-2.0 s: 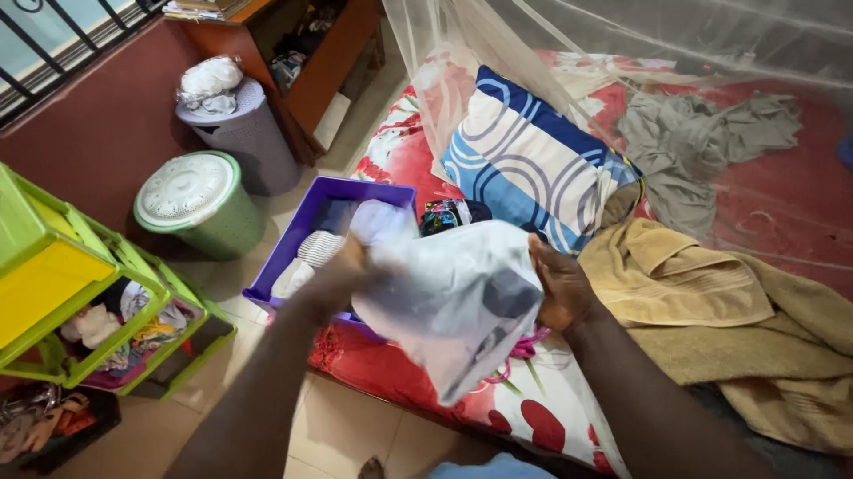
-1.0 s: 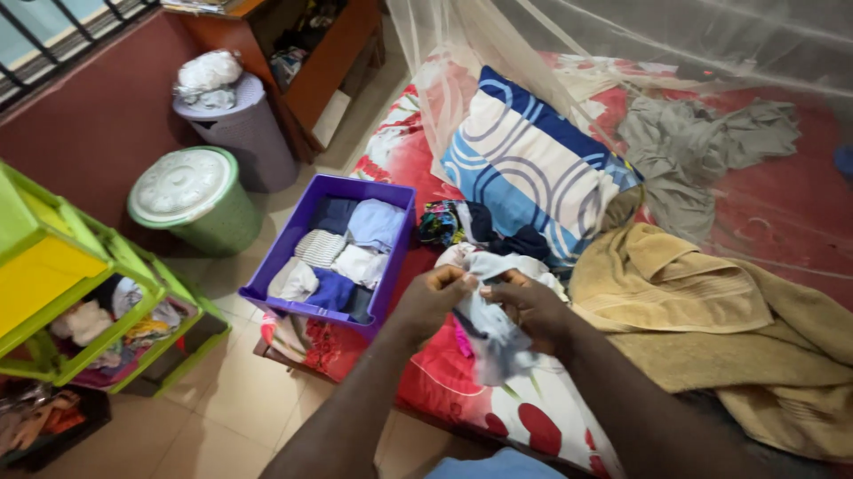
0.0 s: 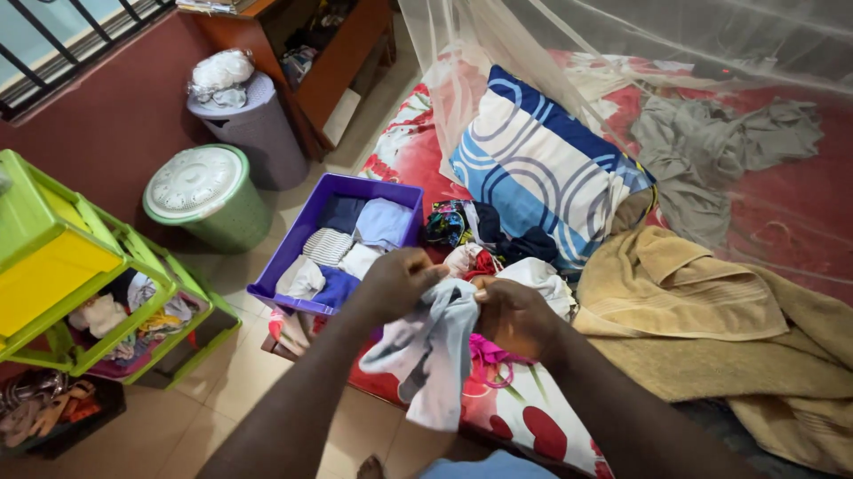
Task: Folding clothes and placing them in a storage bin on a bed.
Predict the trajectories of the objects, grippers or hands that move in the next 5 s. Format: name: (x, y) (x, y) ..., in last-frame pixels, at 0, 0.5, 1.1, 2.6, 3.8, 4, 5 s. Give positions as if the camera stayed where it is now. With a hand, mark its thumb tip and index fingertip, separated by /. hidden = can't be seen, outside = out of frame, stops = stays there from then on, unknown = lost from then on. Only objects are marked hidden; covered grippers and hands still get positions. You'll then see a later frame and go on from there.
light blue baby garment: (433, 349) (476, 354) (479, 356) (458, 376) (444, 377) (439, 368) (436, 360)
left hand: (444, 274)/(424, 286) (465, 315)/(464, 312) (467, 325)/(462, 324) (456, 337)/(451, 336) (440, 335)/(443, 342) (434, 335)/(438, 340) (428, 336)/(424, 340)
right hand: (481, 295)/(464, 294) (476, 300)/(469, 298) (480, 313)/(481, 309) (470, 320)/(468, 320) (458, 339)/(454, 336) (452, 348)/(450, 346) (456, 327)/(464, 330)

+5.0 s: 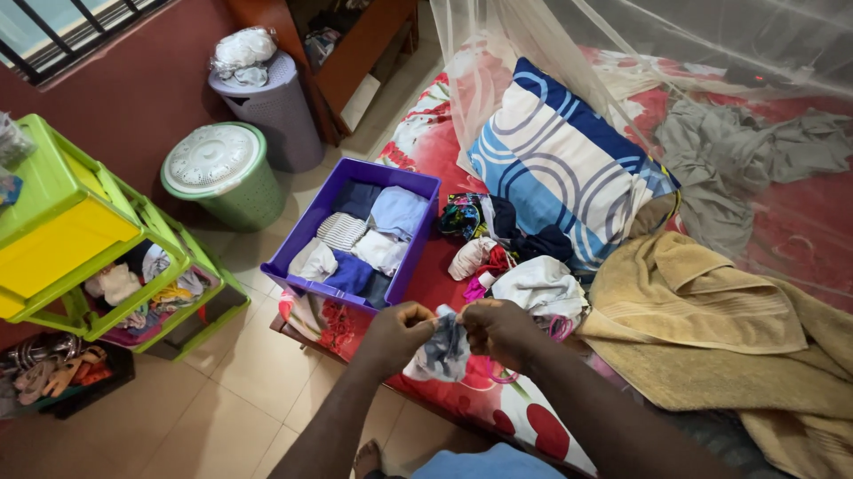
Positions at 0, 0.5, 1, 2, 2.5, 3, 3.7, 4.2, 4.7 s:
left hand: (434, 324)/(431, 328) (446, 328)/(444, 328) (444, 337)/(445, 332) (444, 332)/(439, 325) (447, 327)/(441, 318) (438, 311)/(439, 315) (420, 289)/(431, 289) (420, 299)/(423, 298) (400, 321)/(400, 311)
right hand: (463, 317)/(471, 320) (460, 324)/(467, 331) (456, 326)/(457, 337) (453, 321)/(450, 330) (459, 316)/(458, 323) (456, 310)/(453, 322) (438, 328)/(437, 321) (457, 325)/(457, 325) (482, 293)/(476, 288)

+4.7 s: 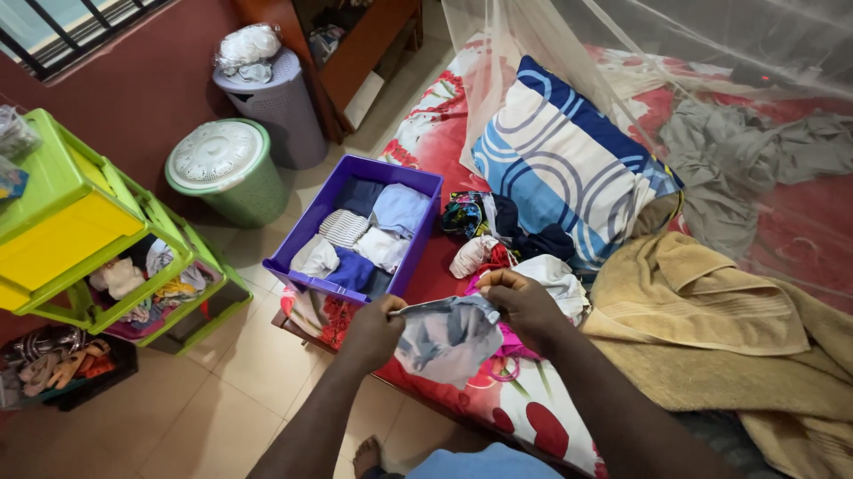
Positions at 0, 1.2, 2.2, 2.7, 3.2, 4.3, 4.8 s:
light blue baby garment: (448, 338) (454, 335) (448, 343) (460, 331) (439, 319) (398, 282) (411, 303)
left hand: (402, 318)/(403, 308) (436, 291)/(430, 293) (437, 306)/(436, 311) (430, 304)/(425, 296) (384, 283)/(375, 272) (376, 248)/(400, 248) (393, 262)/(426, 262)
right hand: (485, 292)/(479, 287) (467, 305)/(463, 297) (452, 306)/(453, 295) (455, 285)/(464, 289) (482, 286)/(496, 290) (420, 361)/(419, 345) (441, 278)/(441, 276)

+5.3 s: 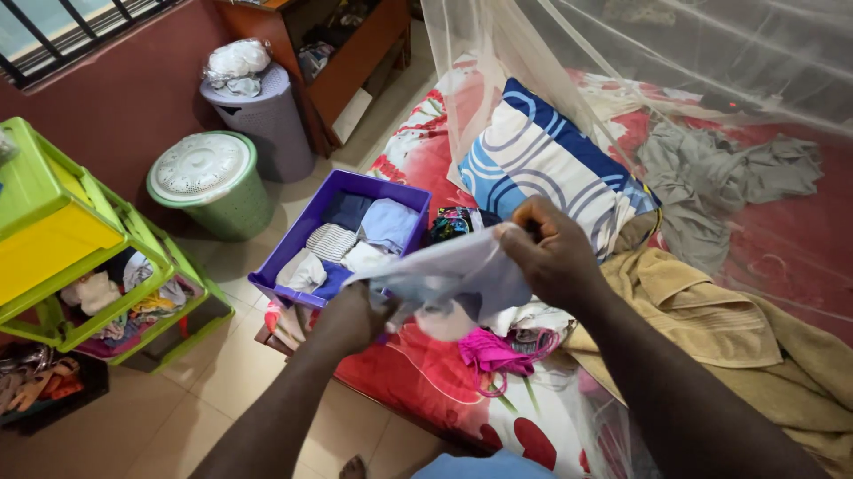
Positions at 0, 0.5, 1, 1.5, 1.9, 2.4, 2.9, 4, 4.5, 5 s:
light blue baby garment: (446, 277) (458, 301) (485, 357) (466, 299) (490, 282) (448, 310) (484, 326) (431, 293) (500, 347) (495, 327)
left hand: (399, 298)/(373, 296) (388, 335)/(356, 304) (412, 311)/(412, 302) (435, 275)/(450, 269) (383, 247)/(386, 238) (361, 233)/(356, 229) (383, 286)/(404, 290) (418, 296)/(417, 294) (463, 306)/(463, 268) (483, 263)/(486, 261)
right hand: (500, 233)/(517, 237) (532, 253)/(530, 252) (493, 292)/(463, 303) (525, 326)/(476, 295) (580, 270)/(559, 252) (530, 279)/(520, 278) (525, 261)/(505, 256) (485, 282)/(469, 283) (500, 313)/(496, 297) (539, 321)/(532, 309)

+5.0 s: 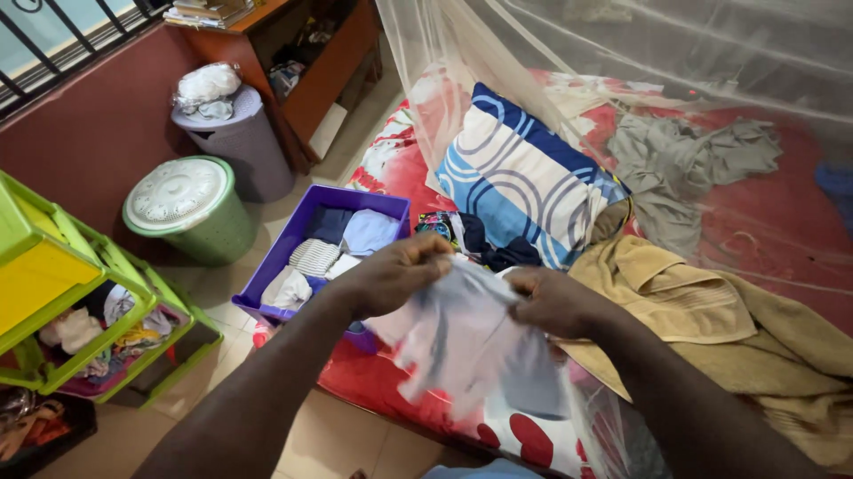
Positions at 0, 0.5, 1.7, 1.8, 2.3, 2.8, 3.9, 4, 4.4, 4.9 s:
light blue baby garment: (467, 333) (447, 311) (418, 333) (421, 338) (428, 314) (424, 290) (408, 286) (411, 294) (462, 338) (411, 311)
left hand: (449, 271)/(452, 268) (377, 289)/(364, 275) (368, 293)/(369, 287) (372, 292)/(367, 287) (347, 269)/(352, 255) (319, 270)/(336, 264) (406, 275)/(394, 269) (400, 281)/(387, 272) (405, 287)/(400, 283) (412, 281)/(419, 285)
right hand: (510, 323)/(503, 311) (528, 257)/(514, 228) (505, 299)/(504, 290) (506, 292)/(506, 286) (503, 294)/(499, 287) (530, 252)/(524, 254) (461, 263)/(446, 255) (457, 249)/(442, 247) (462, 258)/(452, 259) (453, 277)/(437, 274)

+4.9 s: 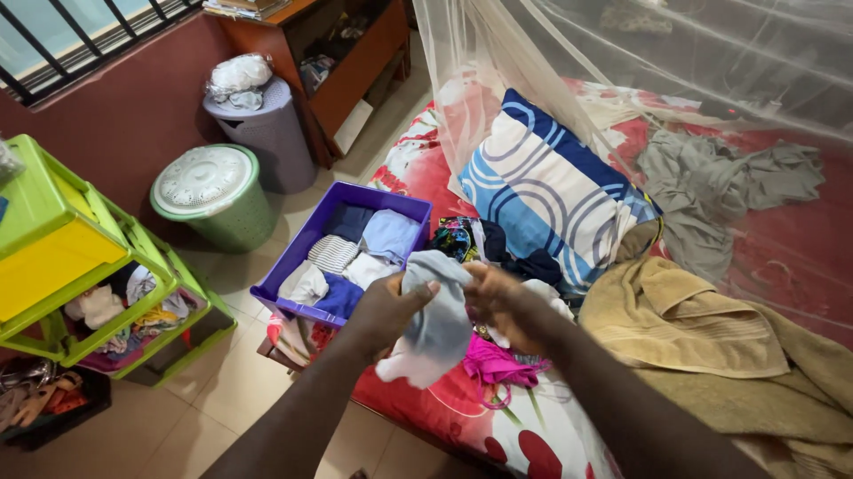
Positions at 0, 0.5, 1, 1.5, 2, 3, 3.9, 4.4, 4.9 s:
light blue baby garment: (433, 319) (437, 371) (426, 330) (456, 282) (425, 313) (340, 233) (332, 258) (340, 247) (340, 247)
crumpled white garment: (546, 301) (546, 301) (546, 301) (546, 301) (546, 301) (546, 301) (546, 301) (512, 311) (506, 282)
left hand: (436, 288)/(443, 293) (434, 316)/(411, 261) (435, 323)/(428, 292) (427, 315)/(443, 320) (423, 315)/(425, 306) (348, 263)/(347, 258) (349, 293)/(342, 271) (405, 285)/(401, 270) (482, 316)/(478, 297)
right hand: (479, 287)/(463, 283) (452, 314)/(440, 319) (439, 347)/(419, 311) (469, 274)/(459, 273) (468, 321)/(471, 315) (362, 270)/(362, 266) (354, 315)/(352, 315) (500, 334)/(526, 311) (510, 313)/(510, 297)

